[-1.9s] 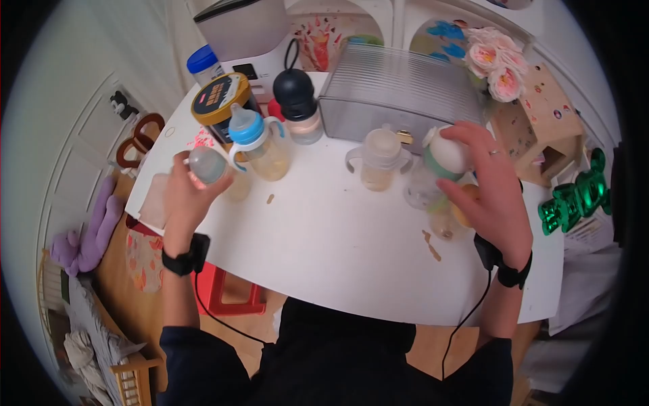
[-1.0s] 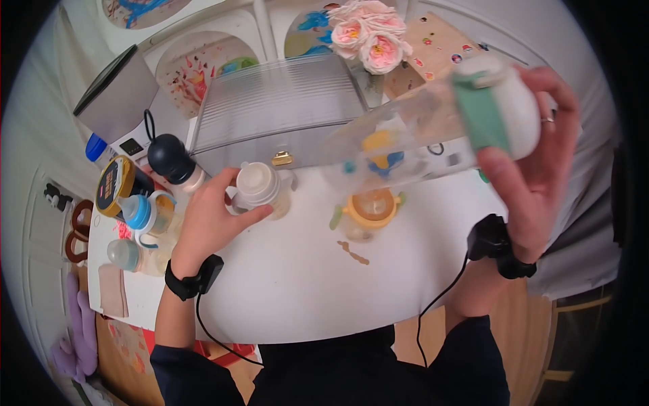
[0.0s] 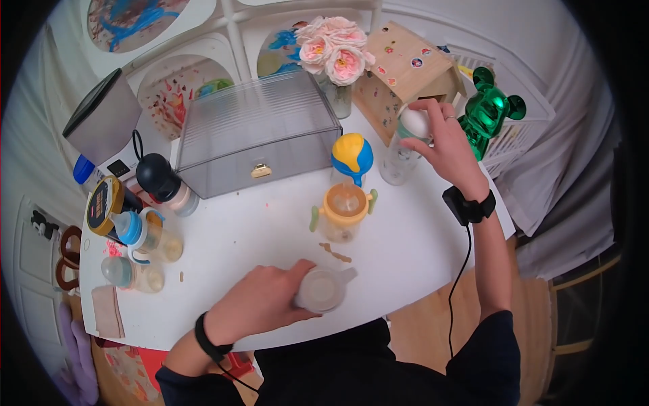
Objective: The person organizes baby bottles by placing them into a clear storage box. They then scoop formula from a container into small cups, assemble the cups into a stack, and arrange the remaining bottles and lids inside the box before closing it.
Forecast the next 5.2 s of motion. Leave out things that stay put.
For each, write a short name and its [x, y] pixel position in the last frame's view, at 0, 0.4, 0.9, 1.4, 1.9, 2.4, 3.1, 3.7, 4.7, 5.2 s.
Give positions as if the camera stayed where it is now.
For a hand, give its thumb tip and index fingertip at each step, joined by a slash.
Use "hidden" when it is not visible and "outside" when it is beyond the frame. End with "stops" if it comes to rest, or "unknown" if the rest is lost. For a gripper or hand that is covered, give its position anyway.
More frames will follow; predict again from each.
white-lidded sippy cup with handles: [322, 288] [385, 270] [387, 274] [437, 213] [441, 192] [451, 193] [451, 199] [441, 211] hidden hidden
orange sippy cup with green handles: [343, 211] [343, 211] [343, 211] [360, 209] [371, 216] [406, 222] stops
cup with yellow and blue lid: [351, 160] [351, 160] [351, 160] [351, 160] [351, 160] [351, 160] [371, 148] [358, 175] stops
clear storage box drawer with gold knob: [260, 157] [260, 157] [260, 157] [260, 157] [260, 157] [260, 157] [260, 157] [262, 156] [269, 174] [271, 185]
left hand: [317, 312]/[310, 275] [373, 299]/[361, 261] [339, 251]/[320, 167] [354, 238]/[329, 156] [354, 246]/[340, 236] [359, 219]/[334, 177] [388, 204]/[355, 167] [262, 187]/[249, 159] [262, 217]/[266, 207] [270, 228]/[274, 216]
right hand: [406, 142]/[416, 107] [428, 194]/[438, 172] [376, 295]/[393, 250] [431, 225]/[453, 194] [433, 201]/[456, 173] [446, 207]/[464, 175] [447, 219]/[463, 176] [388, 293]/[377, 275] [262, 155]/[242, 130] [269, 156]/[239, 143]

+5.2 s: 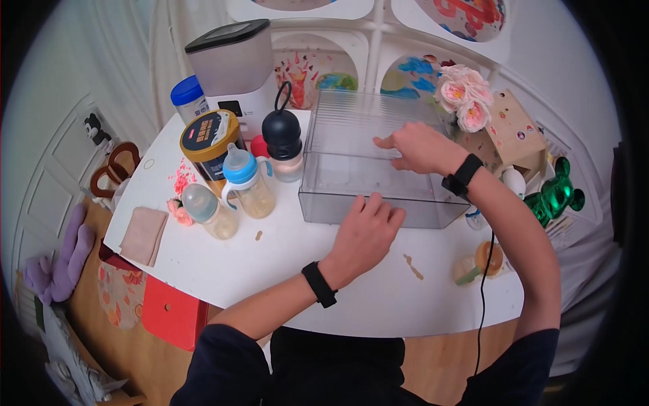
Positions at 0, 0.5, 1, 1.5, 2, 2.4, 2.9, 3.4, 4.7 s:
tall clear bottle with green collar and white lid: [510, 185] [510, 185] [510, 185] [510, 185] [510, 185] [510, 185] [510, 185] hidden [500, 196]
clear storage box drawer with gold knob: [381, 189] [380, 195] [374, 209] [372, 215] [373, 218] [371, 221] stops
left hand: [380, 224]/[390, 215] [380, 236]/[392, 229] [371, 269]/[383, 263] [367, 280]/[379, 271] [371, 288]/[376, 279] [368, 292]/[377, 282] [370, 295]/[380, 283] [193, 231]/[180, 225] [328, 272]/[326, 251]
right hand: [398, 163]/[376, 141] [398, 161]/[376, 139] [399, 160]/[376, 139] [398, 160]/[376, 139] [398, 160]/[376, 139] [397, 158]/[376, 138] [396, 156]/[378, 138] [420, 203]/[399, 178] [505, 200]/[514, 173]

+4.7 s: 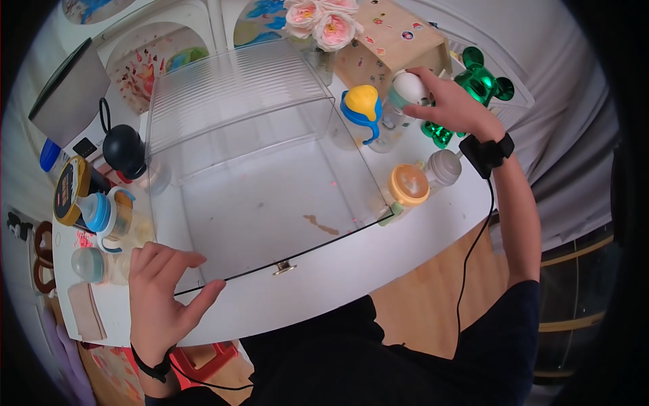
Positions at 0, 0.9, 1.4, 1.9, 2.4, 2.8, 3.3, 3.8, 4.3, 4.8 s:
tall clear bottle with green collar and white lid: [396, 110] [402, 119] [366, 74] [232, 187] [230, 168] [230, 177] [235, 174] [245, 165] [247, 161] [249, 157]
left hand: [214, 285]/[198, 265] [220, 283]/[200, 269] [221, 288]/[201, 276] [221, 296]/[204, 276] [222, 300]/[207, 280] [219, 297]/[210, 284] [213, 295]/[208, 288] [213, 295]/[207, 289] [213, 295]/[206, 288] [56, 242]/[53, 242]
right hand: [407, 111]/[409, 77] [418, 121]/[417, 81] outside [254, 141]/[295, 135] [268, 153]/[265, 103] [265, 182]/[231, 184] [255, 171]/[228, 158] [275, 173]/[252, 150] [283, 177]/[284, 174] [297, 159]/[288, 160]

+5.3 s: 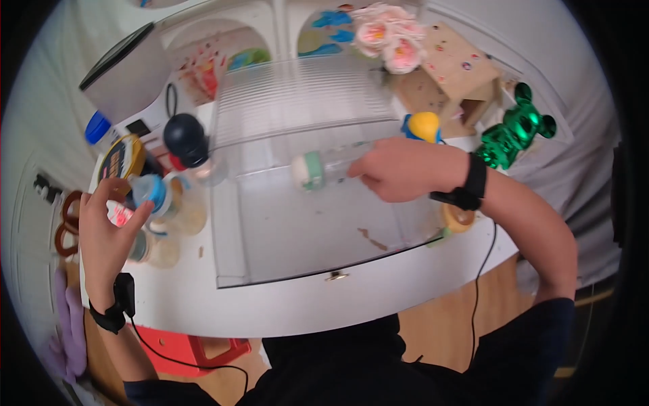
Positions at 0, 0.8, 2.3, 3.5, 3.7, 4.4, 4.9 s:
tall clear bottle with green collar and white lid: [335, 166] [336, 169] [329, 171] [375, 164] stops
baby bottle with blue collar and handles: [168, 203] [158, 192] [149, 188] [325, 197] [323, 197] [339, 204] [341, 200]
left hand: [144, 207]/[123, 185] [158, 183]/[129, 159] [154, 186]/[110, 173] [315, 208]/[318, 154] [313, 193]/[296, 167] [318, 195]/[303, 199] [317, 211]/[313, 175]
right hand: [376, 180]/[364, 178] [373, 176]/[361, 172] [361, 190]/[353, 176] [341, 220]/[362, 185] [338, 221]/[360, 184] [342, 221]/[344, 194] [347, 217]/[348, 190]

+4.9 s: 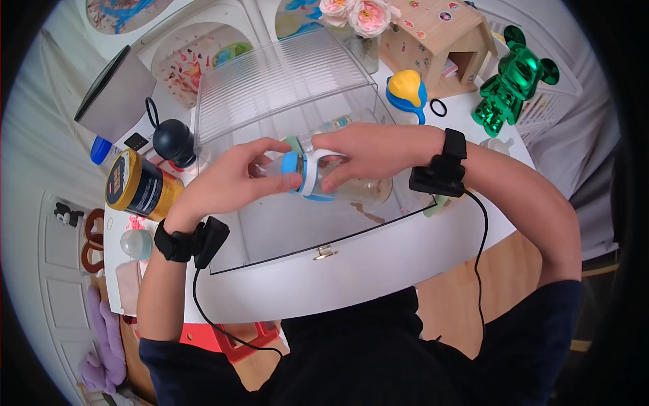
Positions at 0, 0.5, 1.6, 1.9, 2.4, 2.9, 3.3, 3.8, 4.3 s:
baby bottle with blue collar and handles: [327, 176] [329, 177] [336, 187] [337, 185] [337, 186] [339, 188] [340, 190] [352, 181] [369, 171]
left hand: [292, 190]/[289, 155] [294, 198]/[291, 164] [294, 171]/[266, 207] [308, 180]/[286, 203] [299, 205]/[286, 185] [303, 207]/[301, 174] [302, 213]/[304, 172] [300, 180]/[327, 145] [317, 141]/[352, 129]
right hand: [325, 193]/[327, 165] [327, 195]/[331, 168] [330, 201]/[327, 175] [333, 201]/[326, 175] [336, 198]/[318, 173] [338, 200]/[327, 177] [339, 201]/[334, 181] [357, 175]/[377, 171] [380, 145]/[379, 138]

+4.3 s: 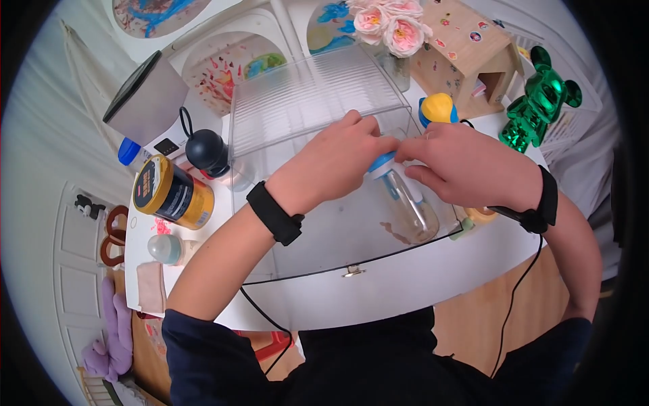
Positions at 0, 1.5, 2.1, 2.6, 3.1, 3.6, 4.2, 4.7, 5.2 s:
tall clear bottle with green collar and white lid: [398, 130] [345, 158] [333, 166] [362, 154] [361, 161] [346, 167] [343, 167] stops
baby bottle with blue collar and handles: [402, 195] [366, 189] [364, 186] [372, 184] [371, 198] [309, 222] [283, 229] [270, 232] [265, 232]
left hand: [352, 162]/[386, 152] [316, 169]/[334, 152] [337, 201]/[330, 165] [345, 210]/[337, 172] [333, 217]/[338, 187] [279, 184]/[303, 177] [290, 245]/[311, 211] [254, 239]/[270, 212] [265, 253]/[247, 224]
right hand: [414, 171]/[413, 164] [390, 191]/[371, 183] [369, 164]/[356, 155] [364, 159]/[359, 145] [394, 155]/[380, 152] [397, 176]/[371, 170] [391, 179]/[352, 167] [381, 188]/[347, 166] [381, 189]/[349, 166]

